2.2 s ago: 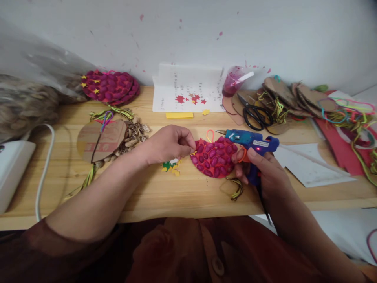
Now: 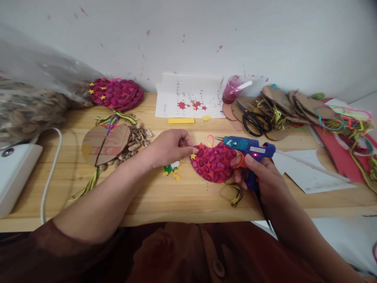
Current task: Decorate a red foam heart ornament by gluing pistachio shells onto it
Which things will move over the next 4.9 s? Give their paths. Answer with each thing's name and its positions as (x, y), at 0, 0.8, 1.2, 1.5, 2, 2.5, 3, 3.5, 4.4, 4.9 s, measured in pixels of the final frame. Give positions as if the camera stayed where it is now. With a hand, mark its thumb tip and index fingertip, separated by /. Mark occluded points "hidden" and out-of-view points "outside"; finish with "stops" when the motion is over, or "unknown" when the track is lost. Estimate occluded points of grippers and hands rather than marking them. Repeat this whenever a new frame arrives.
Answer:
blue hot glue gun: (250, 149) (264, 147) (261, 148) (259, 149) (256, 149) stops
left hand: (198, 151)/(190, 151) (198, 128)/(185, 137) (189, 108)/(191, 107) (201, 113)/(202, 113) (206, 119)/(207, 116) (205, 114)/(204, 113) (204, 113)/(203, 111) (204, 114)/(206, 111) (206, 117)/(208, 115) (205, 106)/(205, 107)
right hand: (245, 154)/(235, 165) (254, 155)/(242, 163) (251, 155)/(240, 162) (250, 154)/(239, 162) (248, 154)/(239, 165) stops

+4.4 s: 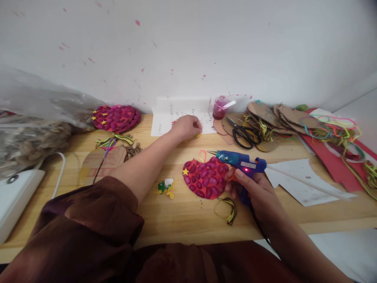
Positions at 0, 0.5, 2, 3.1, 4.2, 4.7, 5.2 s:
blue hot glue gun: (242, 164) (242, 164) (238, 176) (231, 178) (230, 179) (240, 171) (247, 167)
small yellow foam star: hidden (196, 129) (193, 162) (196, 164) (196, 165) (196, 167) (198, 170)
left hand: (199, 133)/(200, 131) (197, 124)/(196, 125) (192, 164)/(195, 159) (193, 167)/(197, 162) (194, 167)/(197, 164) (194, 168)/(196, 164) (197, 170)/(198, 167)
right hand: (234, 169)/(228, 179) (234, 169)/(229, 179) (227, 188)/(219, 174) (222, 189)/(227, 192) (224, 190)/(226, 191) (230, 181)/(224, 177) (237, 173)/(232, 179)

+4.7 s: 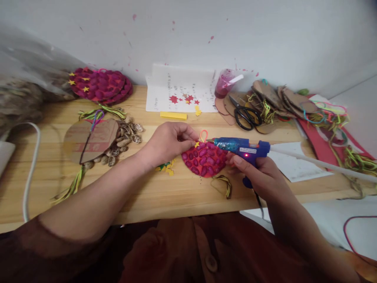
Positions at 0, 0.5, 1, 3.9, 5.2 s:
blue hot glue gun: (242, 149) (250, 145) (248, 147) (245, 147) (252, 142)
left hand: (196, 146)/(197, 142) (198, 148)/(199, 145) (198, 147)/(201, 145) (201, 139)/(197, 138) (195, 133)/(193, 135)
right hand: (232, 158)/(225, 156) (240, 151)/(233, 157) (238, 153)/(232, 160) (235, 154)/(230, 160) (243, 148)/(234, 152)

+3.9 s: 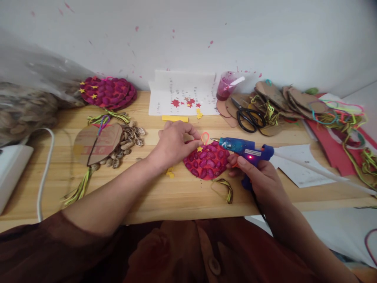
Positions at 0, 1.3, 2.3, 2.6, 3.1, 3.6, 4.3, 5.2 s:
small yellow foam star: hidden hidden hidden hidden hidden hidden (198, 109) (188, 137)
left hand: (201, 142)/(197, 141) (195, 136)/(193, 138) (203, 140)/(198, 144) (190, 108)/(191, 110) (197, 110)/(196, 110) (197, 109)/(197, 108) (196, 107)/(195, 104) (187, 140)/(190, 132)
right hand: (236, 157)/(232, 163) (244, 151)/(236, 155) (237, 154)/(229, 160) (237, 154)/(230, 161) (238, 154)/(231, 162) (236, 154)/(230, 162) (236, 155)/(230, 160) (234, 165)/(229, 172)

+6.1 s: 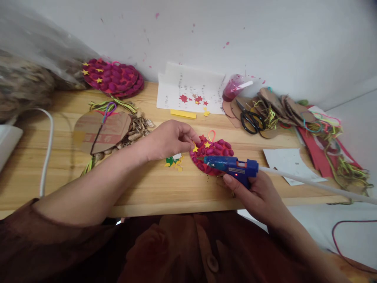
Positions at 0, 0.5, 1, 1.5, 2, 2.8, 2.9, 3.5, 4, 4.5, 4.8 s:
blue hot glue gun: (232, 167) (230, 167) (230, 166) (230, 166) (231, 168) (254, 151) (257, 151) stops
small yellow foam star: (195, 149) (195, 149) (195, 149) (195, 150) (195, 150) (196, 155) (196, 155) (198, 159) stops
left hand: (194, 149)/(200, 145) (195, 150)/(200, 147) (195, 150)/(200, 148) (193, 151)/(199, 148) (194, 151)/(198, 148) (195, 155)/(197, 153) (194, 156)/(197, 154) (196, 159)/(198, 157) (196, 156)/(198, 157) (199, 152)/(199, 153) (197, 154)/(196, 155)
right hand: (225, 177)/(231, 188) (224, 177)/(227, 185) (223, 176)/(228, 186) (223, 177)/(231, 189) (225, 180)/(225, 184) (250, 159)/(242, 168) (255, 158)/(245, 167) (257, 158)/(246, 166) (254, 157)/(245, 166) stops

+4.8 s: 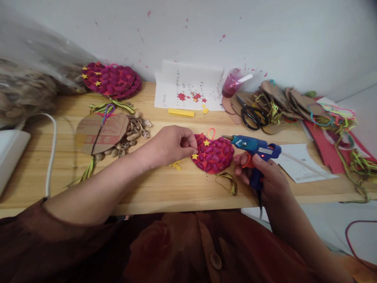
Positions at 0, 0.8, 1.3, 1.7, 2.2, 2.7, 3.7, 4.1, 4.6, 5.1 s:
blue hot glue gun: (258, 147) (258, 147) (258, 147) (258, 147) (254, 149) (251, 151) stops
left hand: (195, 152)/(194, 153) (196, 151)/(189, 151) (195, 157)/(190, 155) (194, 155)/(188, 153) (193, 152)/(187, 151) (194, 156)/(189, 155) (189, 118)/(184, 125) (193, 105)/(194, 106) (202, 107)/(203, 105) (200, 102)/(199, 100)
right hand: (252, 155)/(243, 164) (252, 155)/(244, 164) (253, 155)/(243, 163) (252, 155)/(243, 163) (248, 158)/(239, 164) (243, 158)/(236, 164) (241, 160)/(233, 165) stops

